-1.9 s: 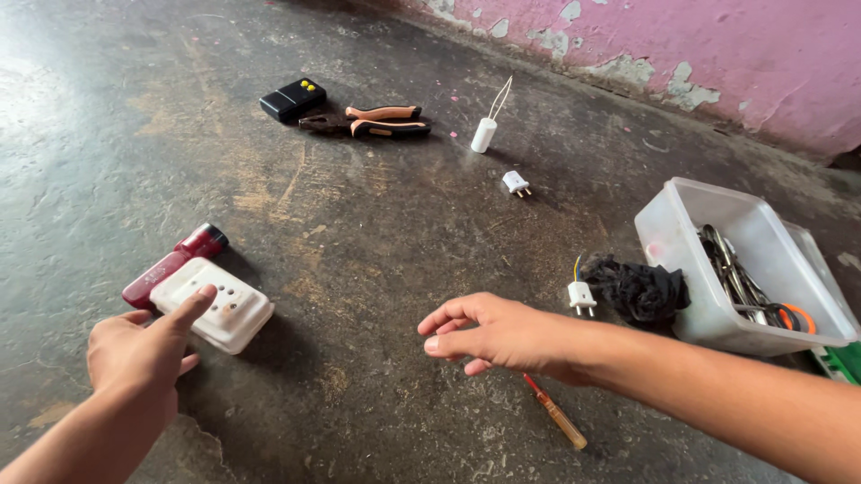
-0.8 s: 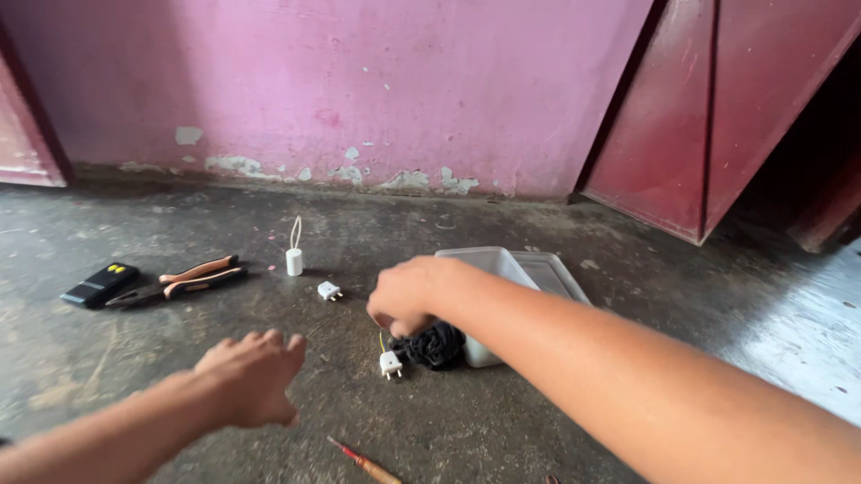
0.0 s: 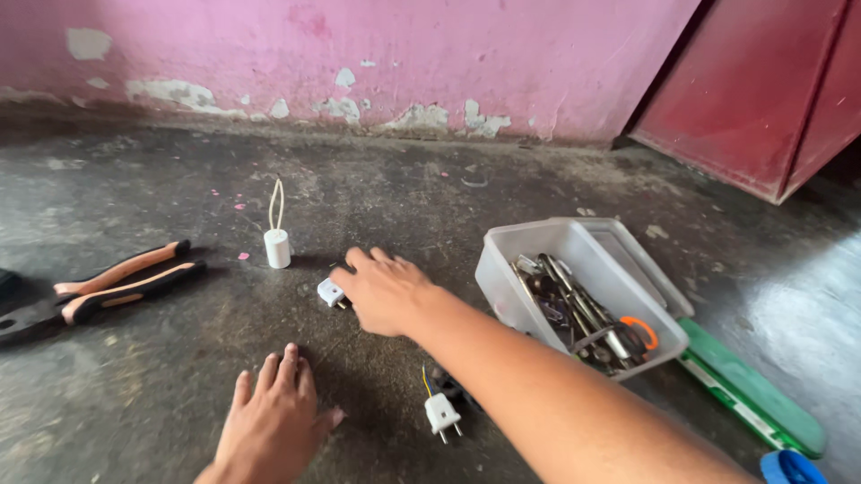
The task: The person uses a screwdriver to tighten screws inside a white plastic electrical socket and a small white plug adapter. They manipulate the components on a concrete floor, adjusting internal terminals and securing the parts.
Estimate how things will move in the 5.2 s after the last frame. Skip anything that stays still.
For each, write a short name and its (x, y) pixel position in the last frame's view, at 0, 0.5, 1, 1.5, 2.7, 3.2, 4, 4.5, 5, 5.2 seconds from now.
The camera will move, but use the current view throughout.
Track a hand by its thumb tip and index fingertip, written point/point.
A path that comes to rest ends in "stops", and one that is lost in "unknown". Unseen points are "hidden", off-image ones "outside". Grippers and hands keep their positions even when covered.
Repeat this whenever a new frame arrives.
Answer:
small white two-pin plug: (332, 292) (354, 301) (320, 360) (336, 468) outside outside outside outside outside outside
left hand: (337, 416)/(302, 354) (359, 339)/(343, 318) (317, 379)/(352, 349) outside outside outside outside outside outside outside
right hand: (366, 301)/(341, 281) (357, 316)/(338, 281) (379, 410)/(369, 344) outside outside outside outside outside outside outside

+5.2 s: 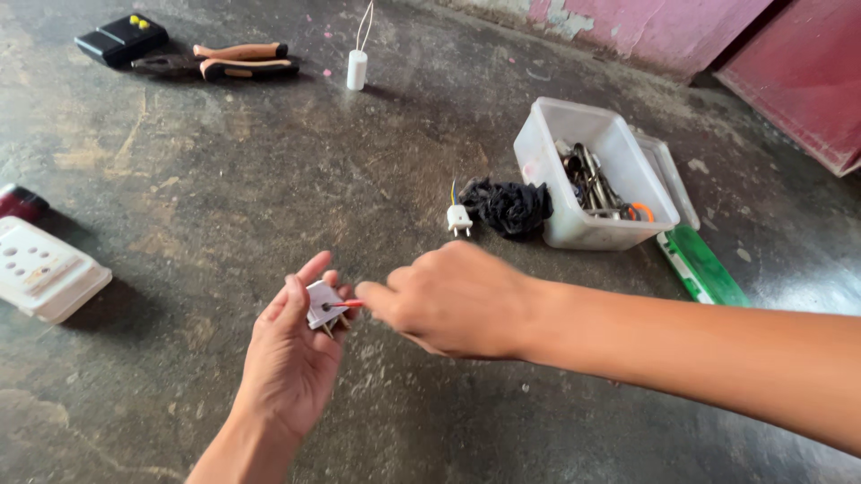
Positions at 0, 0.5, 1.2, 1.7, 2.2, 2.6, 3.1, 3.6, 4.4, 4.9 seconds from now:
small white two-pin plug: (323, 305) (361, 213) (348, 132) (363, 158) (348, 165) (344, 146) (349, 120) (377, 136) (369, 157) (380, 179)
red and amber screwdriver: (358, 304) (424, 223) (441, 158) (439, 170) (430, 169) (447, 175) (441, 142) (448, 132) (502, 142) (456, 176)
left hand: (289, 274)/(324, 256) (315, 179)/(355, 173) (305, 82)/(359, 35) (332, 101)/(384, 87) (309, 108)/(364, 96) (308, 91)/(361, 76) (313, 58)/(370, 50) (341, 79)/(398, 64) (352, 134)/(389, 100) (358, 159)/(401, 130)
right hand: (399, 315)/(386, 300) (506, 250)/(436, 193) (470, 179)/(451, 200) (453, 184)/(460, 202) (451, 203)/(479, 208) (454, 156)/(431, 211) (459, 137)/(439, 175) (475, 184)/(471, 145) (503, 172)/(478, 153) (479, 188)/(463, 181)

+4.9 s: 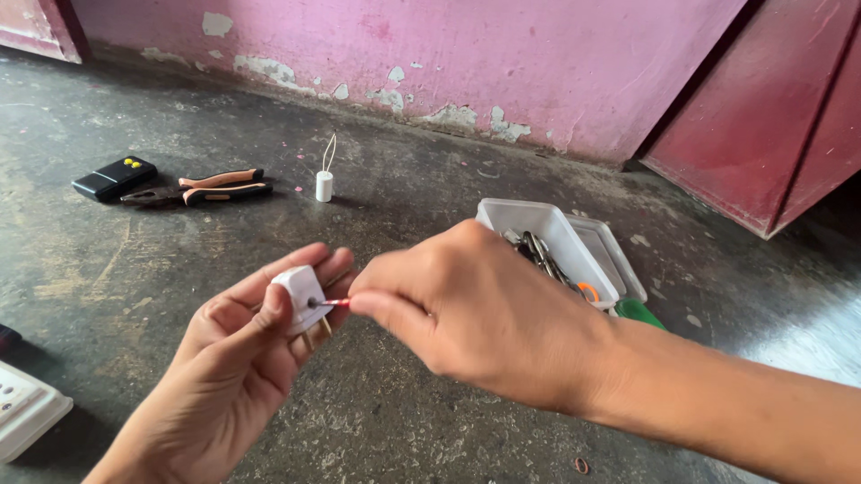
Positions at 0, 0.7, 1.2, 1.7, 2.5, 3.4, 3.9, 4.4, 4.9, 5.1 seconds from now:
small white two-pin plug: (303, 297) (282, 282) (297, 298) (308, 317) (312, 293) (308, 289) (313, 294) stops
red and amber screwdriver: (344, 302) (366, 300) (373, 302) (349, 316) (357, 310) (345, 300) (346, 310) (338, 302) stops
left hand: (278, 287)/(324, 252) (266, 279)/(294, 229) (289, 288)/(318, 248) (296, 303)/(329, 272) (266, 267)/(326, 236) (259, 264)/(315, 231) (271, 260)/(333, 235) (269, 259)/(324, 229) (267, 258)/(324, 231) (270, 259)/(321, 240)
right hand: (366, 308)/(362, 299) (372, 294)/(363, 324) (370, 279)/(358, 297) (374, 333)/(359, 312) (392, 352)/(361, 310) (406, 346)/(356, 297) (415, 347)/(363, 299) (410, 337)/(371, 295) (406, 336)/(370, 299) (409, 346)/(382, 312)

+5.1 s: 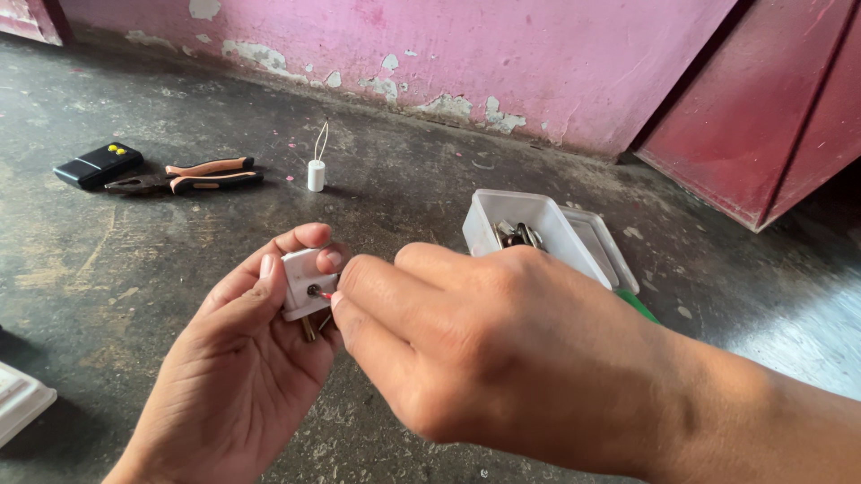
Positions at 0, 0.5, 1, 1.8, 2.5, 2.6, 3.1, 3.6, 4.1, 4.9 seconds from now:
small white two-pin plug: (308, 284) (298, 277) (305, 301) (291, 312) (296, 328) (295, 331) (293, 331) (308, 340) (318, 328) (315, 340)
red and amber screwdriver: (330, 296) (333, 288) (342, 308) (342, 322) (342, 340) (332, 340) (324, 340) (370, 341) (353, 337) (370, 353)
left hand: (262, 250)/(314, 232) (260, 249)/(308, 234) (266, 268)/(315, 258) (266, 281)/(304, 272) (275, 296)/(317, 292) (275, 297)/(317, 293) (272, 299)/(313, 295) (294, 310)/(329, 306) (297, 305)/(338, 300) (280, 305)/(339, 300)
right hand: (401, 338)/(375, 303) (374, 333)/(341, 288) (351, 328)/(333, 306) (355, 312)/(352, 332) (355, 368)/(343, 342) (382, 368)/(346, 333) (356, 368)/(335, 336) (360, 330)/(366, 347) (371, 364)/(395, 352) (388, 369)/(366, 350)

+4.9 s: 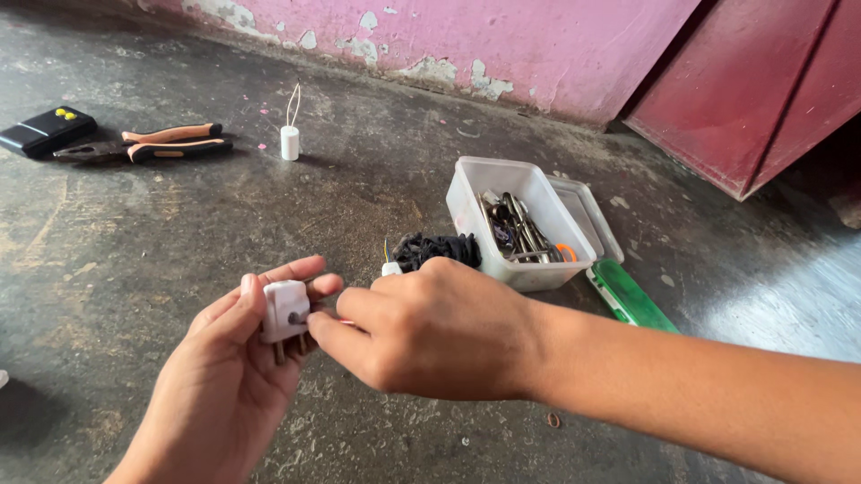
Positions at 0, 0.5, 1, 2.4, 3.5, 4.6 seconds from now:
small white two-pin plug: (287, 311) (267, 300) (244, 313) (240, 335) (239, 298) (236, 325)
red and amber screwdriver: (344, 323) (342, 329) (350, 385) (371, 413) stops
left hand: (246, 274)/(312, 269) (230, 258)/(297, 241) (207, 284)/(257, 273) (213, 307)/(234, 297) (238, 332)/(246, 293) (242, 354)/(226, 313)
right hand: (364, 339)/(341, 319) (341, 306)/(331, 319) (349, 392)/(345, 379) (245, 338)/(252, 307) (232, 294)/(235, 279) (223, 335)/(239, 316)

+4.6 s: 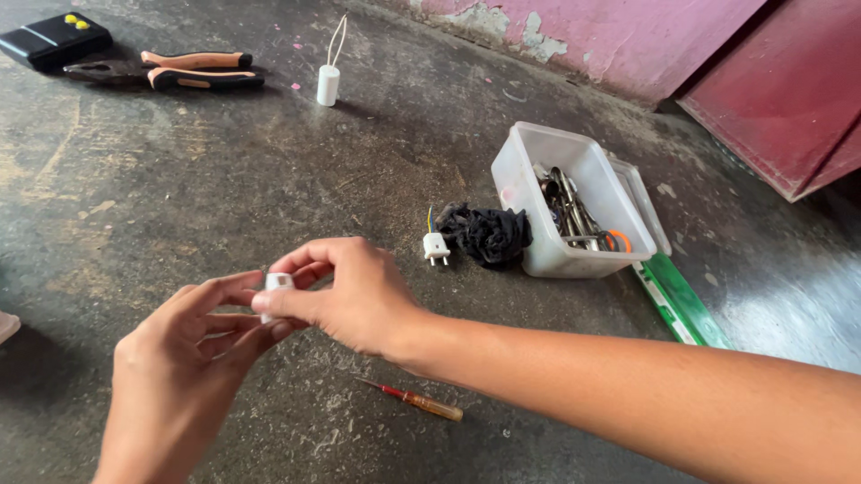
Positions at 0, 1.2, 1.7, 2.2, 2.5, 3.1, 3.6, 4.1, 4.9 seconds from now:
small white two-pin plug: (277, 293) (236, 278) (257, 280) (305, 282) (340, 275) (351, 253) (371, 255) (377, 263) (387, 277)
left hand: (283, 326)/(263, 277) (249, 310)/(239, 275) (272, 319)/(268, 266) (307, 321)/(301, 268) (347, 310)/(332, 253) (336, 290)/(327, 250) (343, 298)/(335, 238) (384, 320)/(386, 241) (403, 315)/(367, 239)
right hand: (265, 305)/(279, 282) (238, 289)/(238, 257) (269, 311)/(257, 260) (316, 309)/(305, 263) (358, 314)/(339, 251) (380, 236)/(340, 226) (403, 262)/(363, 220) (409, 286)/(369, 228) (405, 320)/(394, 241)

